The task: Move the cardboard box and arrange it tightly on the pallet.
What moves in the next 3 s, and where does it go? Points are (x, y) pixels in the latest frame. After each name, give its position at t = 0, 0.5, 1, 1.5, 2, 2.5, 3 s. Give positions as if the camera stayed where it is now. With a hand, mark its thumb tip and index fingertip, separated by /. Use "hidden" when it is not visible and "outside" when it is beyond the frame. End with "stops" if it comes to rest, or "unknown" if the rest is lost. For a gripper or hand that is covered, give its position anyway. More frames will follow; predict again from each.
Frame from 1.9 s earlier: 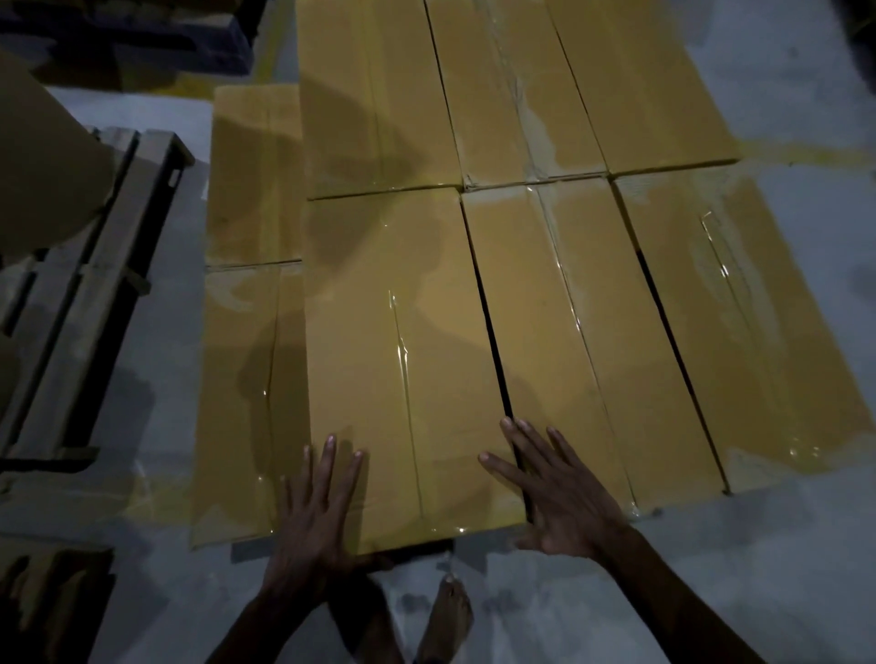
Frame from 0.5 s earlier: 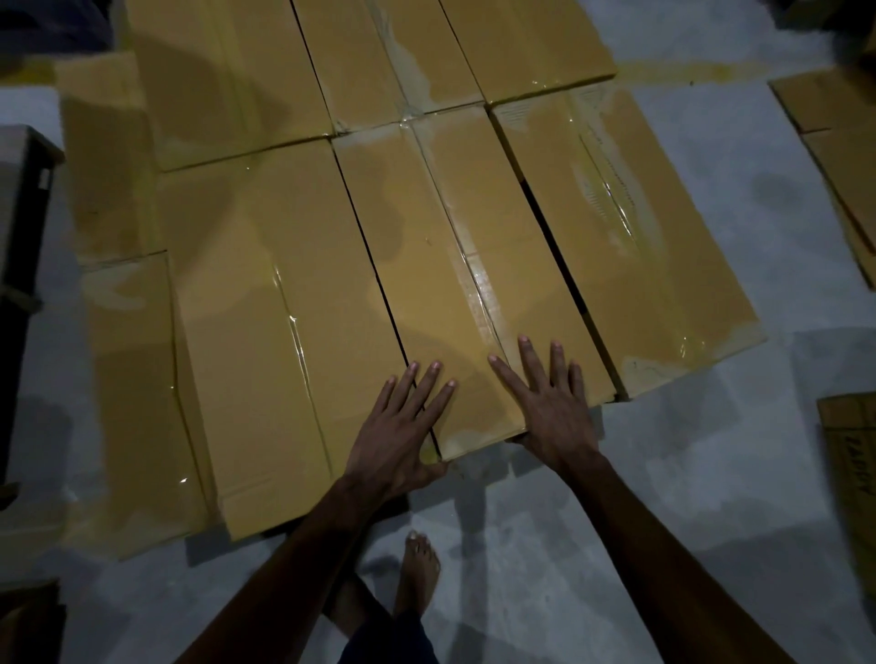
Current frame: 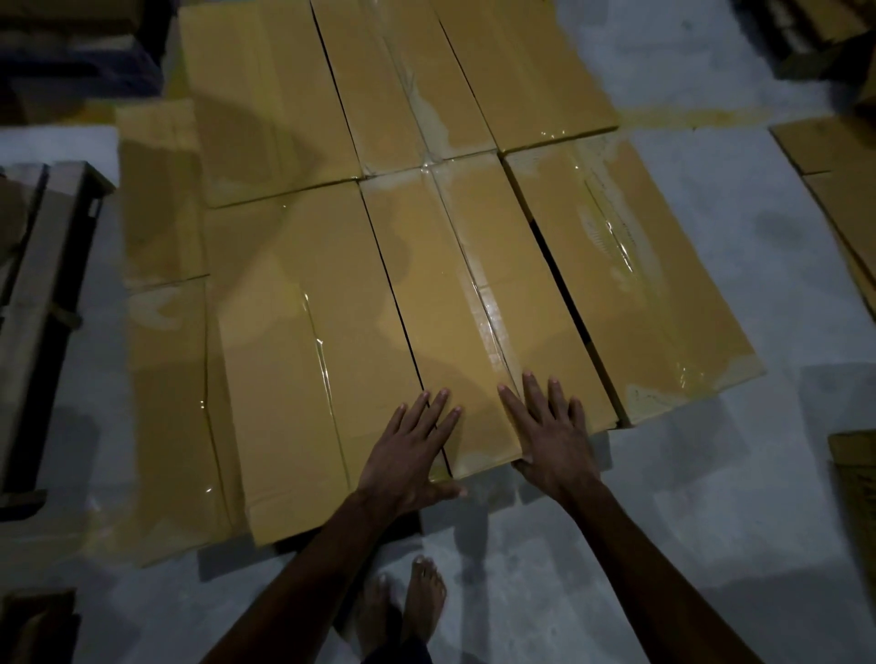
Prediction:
left hand: (465, 490)/(455, 404) (490, 509)/(471, 392) outside outside outside outside outside
right hand: (511, 459)/(510, 380) (480, 488)/(516, 355) outside outside outside outside outside

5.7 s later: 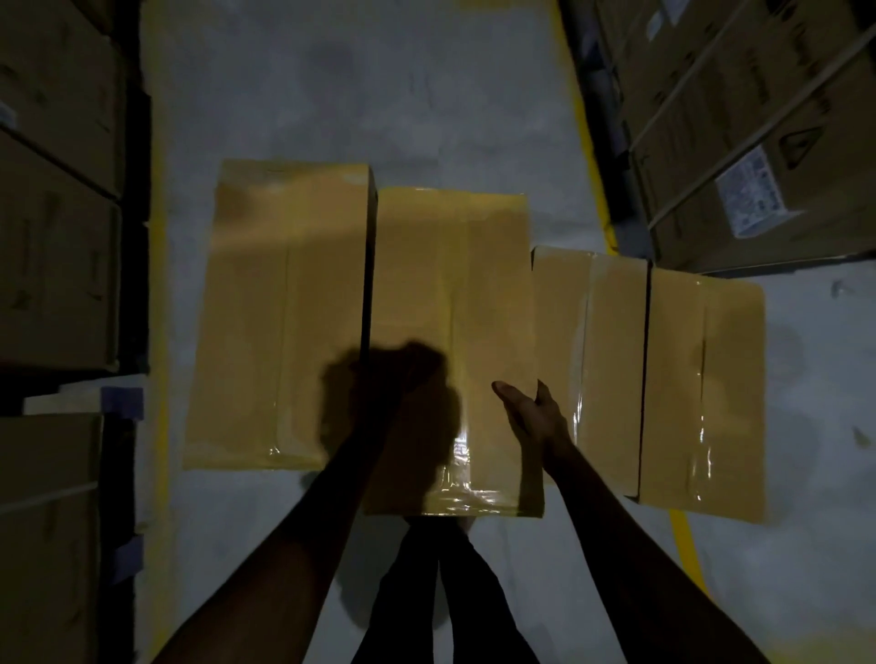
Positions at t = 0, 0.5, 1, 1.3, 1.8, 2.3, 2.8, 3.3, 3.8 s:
taped brown cardboard box: (453, 350) (505, 395) (565, 510) (568, 581) outside outside hidden hidden hidden
right hand: (495, 378)/(535, 382) (571, 411)/(608, 393) (616, 558)/(698, 436) outside/(794, 534) outside outside unknown

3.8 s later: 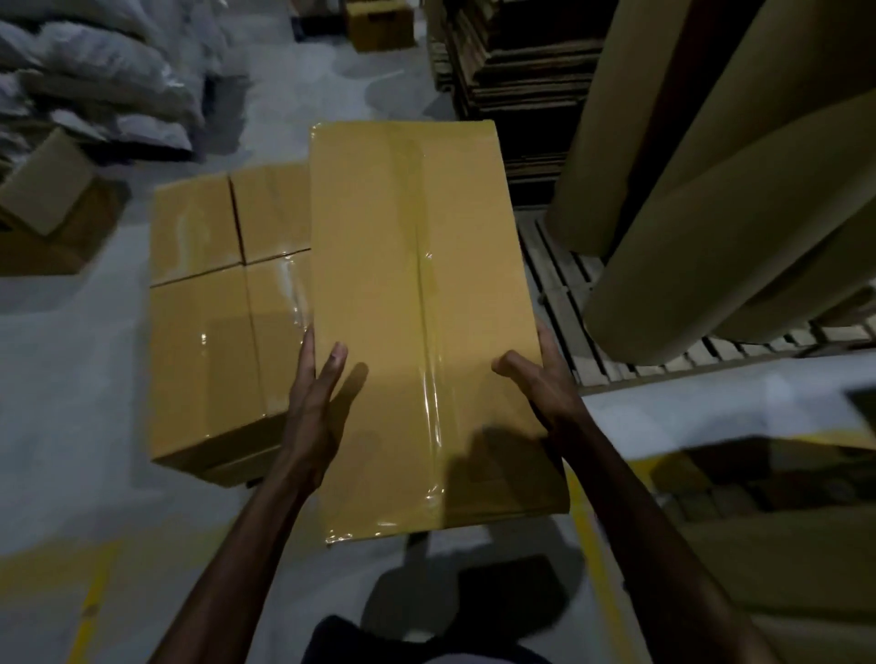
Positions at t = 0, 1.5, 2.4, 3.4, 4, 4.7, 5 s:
taped brown cardboard box: (427, 326) (494, 265) (480, 284) (477, 275) stops
left hand: (347, 345)/(311, 318) (481, 243)/(450, 264) (477, 277)/(437, 291) (459, 324)/(441, 310) (465, 331)/(443, 316) (464, 337)/(448, 321) (465, 340)/(450, 322)
right hand: (494, 360)/(517, 315) (524, 262)/(532, 251) (512, 281)/(519, 271) (497, 311)/(505, 293) (488, 350)/(471, 318) (482, 345)/(470, 317) (482, 345)/(469, 316)

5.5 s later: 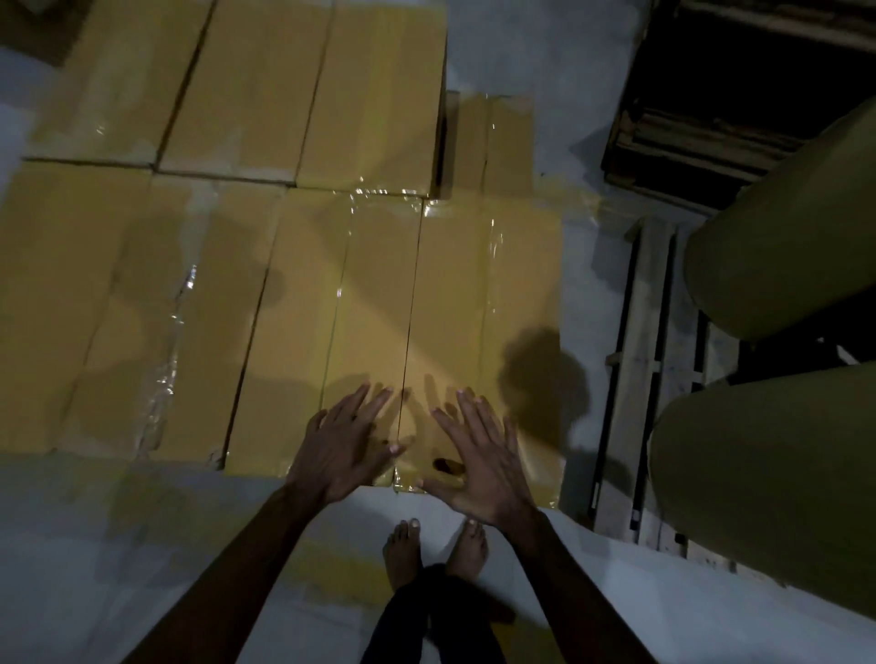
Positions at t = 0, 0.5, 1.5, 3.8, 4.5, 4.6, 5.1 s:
left hand: (398, 442)/(387, 386) (256, 524)/(199, 380) unknown
right hand: (418, 476)/(438, 404) (233, 552)/(246, 373) unknown

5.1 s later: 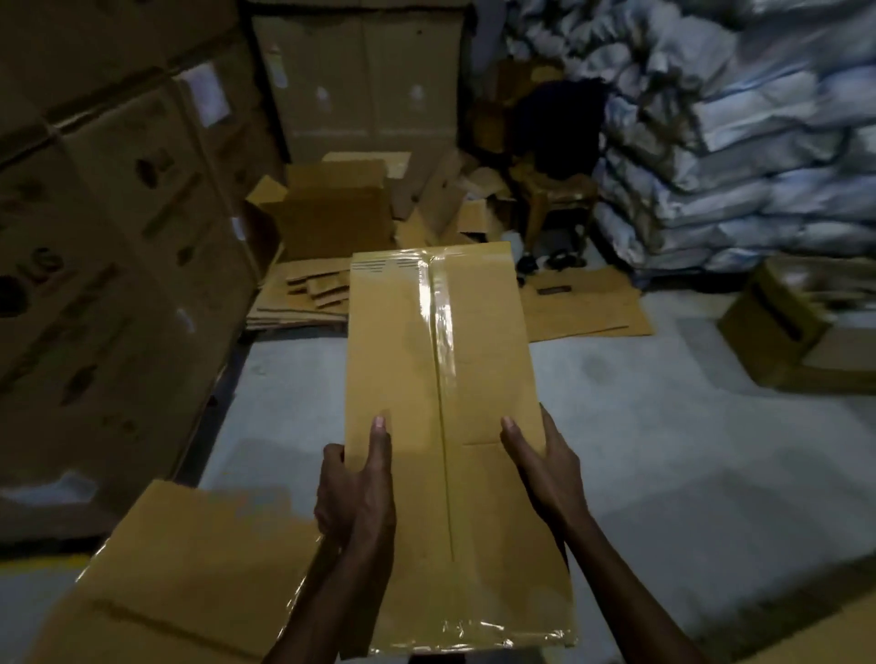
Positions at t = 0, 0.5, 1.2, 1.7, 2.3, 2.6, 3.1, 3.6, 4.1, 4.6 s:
taped brown cardboard box with printed lines: (446, 441) (604, 295) (799, 262) outside outside outside outside hidden hidden hidden
left hand: (377, 417)/(352, 443) (558, 251)/(529, 264) (800, 199)/(764, 213) outside outside outside outside unknown
right hand: (506, 416)/(520, 400) (674, 266)/(702, 274) outside outside outside outside outside unknown

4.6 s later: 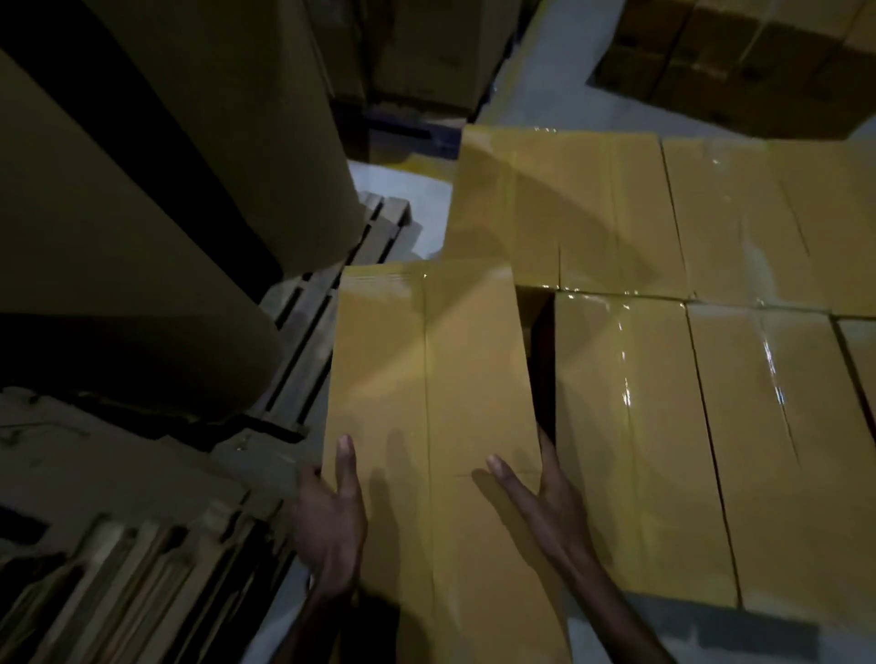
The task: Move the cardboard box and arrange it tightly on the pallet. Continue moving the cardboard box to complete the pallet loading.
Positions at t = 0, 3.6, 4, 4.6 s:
taped brown cardboard box with printed lines: (431, 465) (484, 420) (492, 420) (492, 420)
right hand: (492, 454)/(529, 414) (512, 590)/(501, 499) (549, 488)/(576, 418) outside

